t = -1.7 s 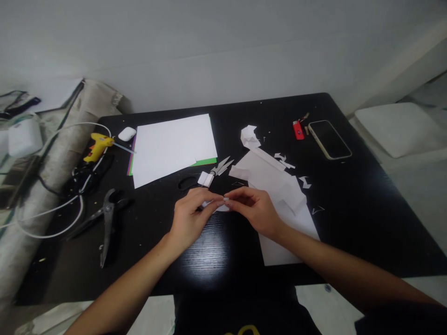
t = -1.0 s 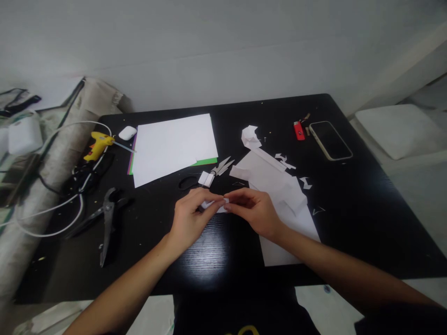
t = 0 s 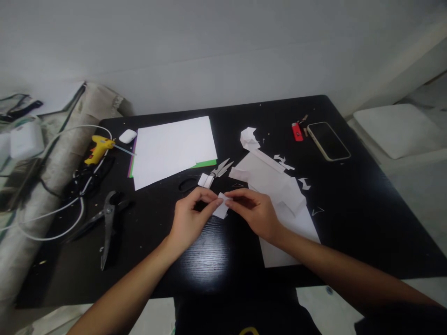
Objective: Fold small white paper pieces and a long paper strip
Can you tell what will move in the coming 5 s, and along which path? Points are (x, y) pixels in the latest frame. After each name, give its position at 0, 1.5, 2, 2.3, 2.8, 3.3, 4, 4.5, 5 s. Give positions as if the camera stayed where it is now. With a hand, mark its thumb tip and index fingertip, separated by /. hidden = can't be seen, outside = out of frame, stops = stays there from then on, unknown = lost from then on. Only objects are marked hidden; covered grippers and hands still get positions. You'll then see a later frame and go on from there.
left hand: (220, 200)/(216, 199) (222, 201)/(222, 197) (222, 201)/(221, 200) (222, 202)/(222, 201) (220, 202)/(220, 200) (221, 203)/(222, 201) (221, 202)/(223, 203) (220, 200)/(221, 202) (222, 205)/(224, 206)

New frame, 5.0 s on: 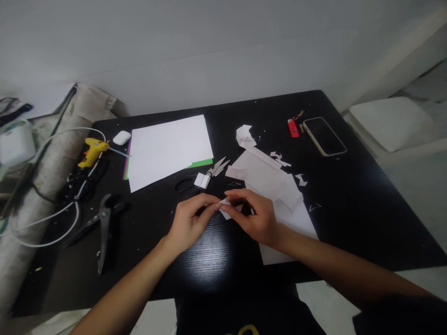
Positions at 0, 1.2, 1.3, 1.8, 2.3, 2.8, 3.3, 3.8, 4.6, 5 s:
small folded white paper piece: (225, 207) (224, 207) (224, 207) (218, 205) (219, 207) (217, 205) (214, 204) (215, 206) (215, 208) (217, 212)
left hand: (218, 205)/(221, 206) (218, 203)/(217, 200) (219, 204)/(217, 200) (216, 201)/(213, 192) (219, 202)/(220, 206) (216, 201)/(215, 206) (218, 202)/(214, 205) (220, 202)/(218, 203) (219, 201)/(217, 207) (217, 201)/(215, 208)
right hand: (224, 206)/(224, 196) (223, 199)/(224, 198) (224, 199)/(225, 199) (222, 200)/(224, 199) (222, 200)/(223, 202) (219, 201)/(222, 207) (221, 203)/(221, 202) (222, 203)/(221, 203) (217, 211)/(220, 203) (217, 209)/(220, 215)

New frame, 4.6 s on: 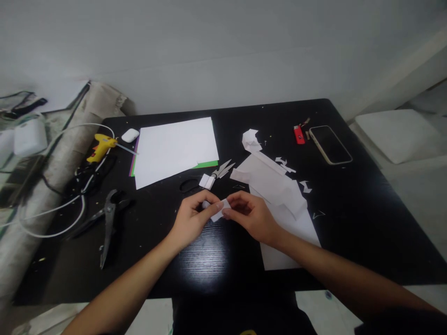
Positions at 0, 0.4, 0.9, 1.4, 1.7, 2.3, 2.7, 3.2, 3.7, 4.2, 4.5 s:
small folded white paper piece: (219, 209) (221, 213) (222, 212) (219, 206) (221, 212) (219, 200) (220, 200) (225, 205) (221, 204) stops
left hand: (224, 203)/(221, 209) (222, 203)/(219, 210) (222, 202)/(218, 210) (219, 197)/(217, 205) (216, 194)/(218, 200) (220, 201)/(219, 204) (224, 201)/(218, 204) (226, 210)/(222, 204) (220, 207)/(222, 202) (222, 204)/(225, 198) (225, 205)/(224, 200)
right hand: (222, 212)/(224, 205) (222, 210)/(224, 216) (223, 208)/(225, 213) (232, 204)/(228, 202) (228, 208)/(227, 201) (225, 211)/(226, 198) (227, 207)/(228, 202) (229, 205)/(228, 199) (228, 206)/(230, 193) (226, 203)/(234, 195) (227, 203)/(229, 197)

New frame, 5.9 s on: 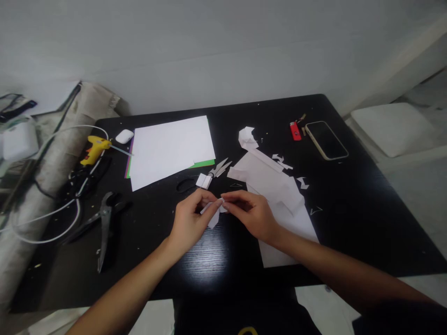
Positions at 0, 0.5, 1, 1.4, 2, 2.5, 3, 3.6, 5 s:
small folded white paper piece: (217, 211) (218, 212) (220, 213) (221, 214) (221, 215) (222, 214) (223, 214) (223, 217) (220, 197)

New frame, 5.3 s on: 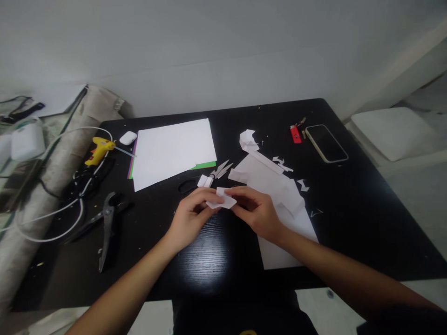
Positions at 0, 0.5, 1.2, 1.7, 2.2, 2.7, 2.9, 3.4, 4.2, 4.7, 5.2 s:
small folded white paper piece: (223, 198) (225, 201) (225, 200) (223, 203) (219, 206) (219, 199) (219, 200) (223, 194) (215, 200) (217, 202) (216, 204)
left hand: (219, 205)/(223, 203) (215, 197)/(220, 199) (219, 204)/(223, 201) (218, 207)/(223, 200) (217, 208)/(223, 204) (219, 204)/(221, 203) (219, 205)/(219, 204) (220, 204)/(218, 204) (222, 205)/(214, 187) (221, 203)/(216, 199) (222, 204)/(222, 203)
right hand: (230, 205)/(225, 194) (228, 200)/(228, 191) (225, 209)/(224, 195) (224, 212)/(224, 196) (224, 215)/(220, 195) (225, 208)/(223, 200) (224, 209)/(223, 204) (224, 205)/(228, 202) (226, 202)/(225, 198) (226, 205)/(227, 195) (223, 209)/(223, 197)

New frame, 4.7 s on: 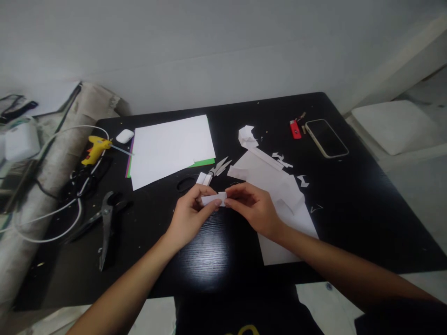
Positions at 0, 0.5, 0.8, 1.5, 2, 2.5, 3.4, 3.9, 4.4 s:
small folded white paper piece: (216, 199) (214, 201) (215, 201) (214, 205) (215, 204) (217, 204) (220, 208) stops
left hand: (220, 200)/(215, 197) (221, 202)/(221, 200) (221, 202)/(222, 198) (223, 203)/(223, 203) (222, 201)/(219, 195) (219, 197)/(218, 198) (220, 202)/(219, 196) (221, 199)/(219, 199) (222, 200)/(220, 195)

